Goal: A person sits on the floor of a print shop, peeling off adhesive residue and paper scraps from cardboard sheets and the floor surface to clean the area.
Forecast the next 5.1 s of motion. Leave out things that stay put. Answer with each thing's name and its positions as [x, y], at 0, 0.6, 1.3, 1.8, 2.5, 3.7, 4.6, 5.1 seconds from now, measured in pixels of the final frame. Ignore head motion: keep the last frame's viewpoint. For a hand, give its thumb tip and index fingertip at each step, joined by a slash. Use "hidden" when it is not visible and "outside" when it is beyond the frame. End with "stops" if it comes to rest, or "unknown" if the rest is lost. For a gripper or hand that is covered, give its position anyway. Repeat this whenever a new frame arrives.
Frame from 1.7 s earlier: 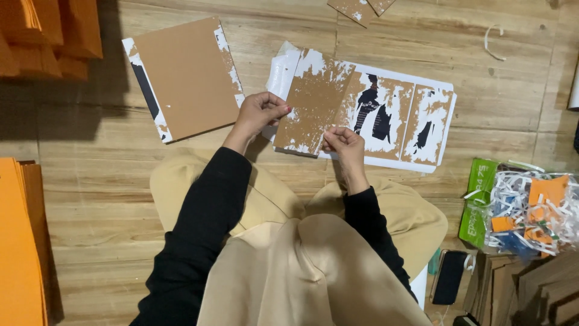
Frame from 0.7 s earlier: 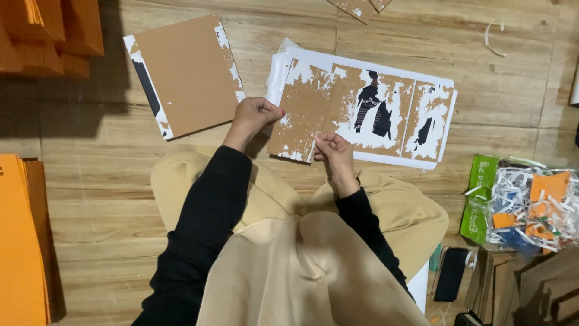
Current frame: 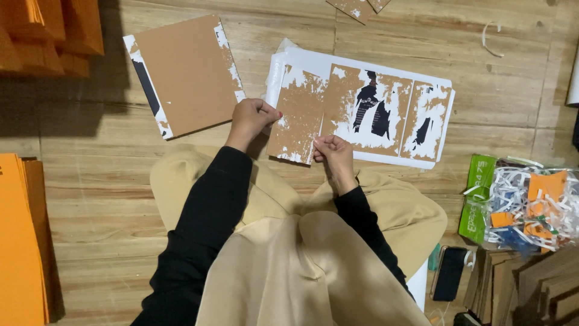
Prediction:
narrow brown cardboard panel: [299, 115] [302, 98] [301, 98] [301, 98] [326, 73] [304, 100] stops
left hand: [279, 116]/[275, 115] [278, 102]/[278, 99] [278, 102]/[277, 101] [278, 103]/[277, 101] [330, 122]/[329, 114] [279, 108]/[279, 109] stops
right hand: [315, 142]/[317, 142] [319, 121]/[324, 121] [317, 122]/[323, 123] [318, 122]/[324, 123] [302, 124]/[322, 111] [321, 113]/[326, 114] stops

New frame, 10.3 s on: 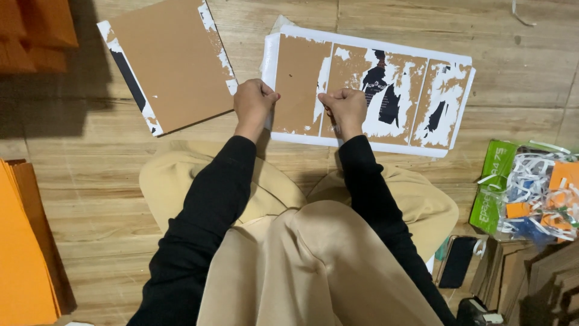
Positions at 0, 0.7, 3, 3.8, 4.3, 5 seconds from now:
left hand: [275, 95]/[272, 98] [274, 95]/[272, 97] outside [323, 139]/[345, 128] [325, 146]/[334, 124] [328, 135]/[324, 130]
right hand: [320, 100]/[325, 103] [321, 99]/[327, 102] outside [356, 159]/[355, 139] [353, 144]/[348, 131] [348, 138]/[353, 135]

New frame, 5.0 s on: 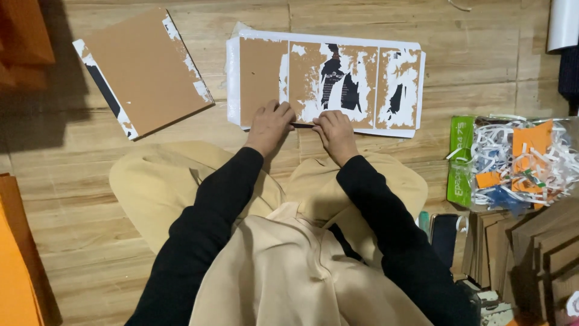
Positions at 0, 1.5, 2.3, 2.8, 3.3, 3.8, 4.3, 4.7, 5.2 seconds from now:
left hand: [293, 126]/[288, 121] [310, 128]/[306, 113] [334, 131]/[332, 100] [346, 128]/[346, 99] [345, 130]/[345, 101] [337, 120]/[342, 99] [323, 161]/[318, 129] [306, 152]/[304, 118] [284, 119]/[275, 88]
right hand: [312, 126]/[316, 123] [336, 131]/[343, 115] [354, 130]/[362, 113] [376, 131]/[385, 111] [403, 133]/[408, 110] [331, 150]/[347, 124] [328, 151]/[347, 123] [332, 149]/[348, 123] [338, 133]/[353, 123]

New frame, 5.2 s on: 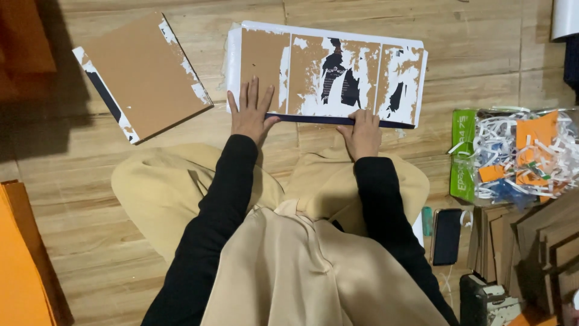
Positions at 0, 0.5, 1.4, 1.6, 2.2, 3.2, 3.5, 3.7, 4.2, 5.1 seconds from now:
narrow brown cardboard panel: [265, 72] [265, 72] [265, 72] [265, 72] [265, 72] [265, 72] [253, 102] [250, 100] [249, 91] [249, 91]
white and navy cover sheet with glued boards: [329, 74] [329, 74] [328, 76] [329, 75] [331, 73] [324, 75] [316, 79] [315, 76] [316, 69] [316, 69]
small green lighter-shaped tool: [427, 221] [427, 221] [427, 221] [427, 221] [427, 221] [427, 221] [427, 221] [430, 215] [436, 201] [422, 77]
left hand: [282, 117]/[273, 86] [269, 117]/[270, 83] [305, 152]/[296, 112] [298, 148]/[282, 109] [286, 131]/[258, 99] [317, 149]/[310, 113] [318, 147]/[317, 120] [312, 126]/[314, 115] [314, 124]/[306, 88] [307, 118]/[305, 85]
right hand: [338, 129]/[352, 119] [344, 126]/[355, 117] [315, 147]/[338, 121] [332, 146]/[362, 123] [358, 138]/[394, 122] [340, 133]/[375, 121] [366, 111]/[385, 92] [423, 132]/[433, 123] [432, 201]/[446, 195] [416, 83]/[425, 79]

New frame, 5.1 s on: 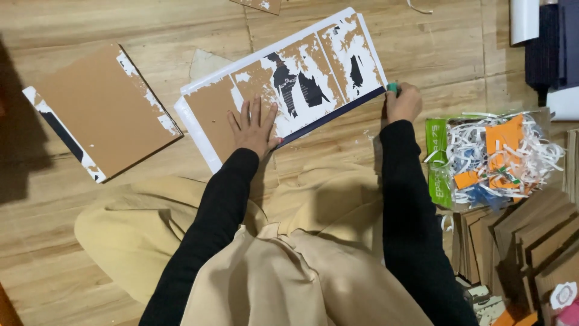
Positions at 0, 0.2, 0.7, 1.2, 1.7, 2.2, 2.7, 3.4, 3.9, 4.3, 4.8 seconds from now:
small green lighter-shaped tool: [392, 90] [345, 111] [334, 116] [323, 121] [311, 127] [386, 78] [279, 143] [232, 186] [288, 141] [394, 87] [417, 107]
left hand: [281, 139]/[275, 106] [276, 139]/[276, 106] [266, 138]/[275, 107] [256, 134]/[265, 111] [250, 153]/[265, 113] [253, 149]/[266, 111] [250, 144]/[265, 111] [246, 137]/[262, 115] [249, 137]/[259, 117] [240, 138]/[260, 116] [241, 151]/[261, 122]
right hand: [387, 94]/[396, 90] [341, 117]/[348, 110] [252, 176]/[251, 164] [237, 184]/[236, 173] [308, 131]/[310, 124] [380, 82]/[389, 79] [280, 144]/[286, 140] [233, 190]/[232, 190] [291, 145]/[295, 138] [390, 92]/[400, 91] [314, 121]/[316, 124]

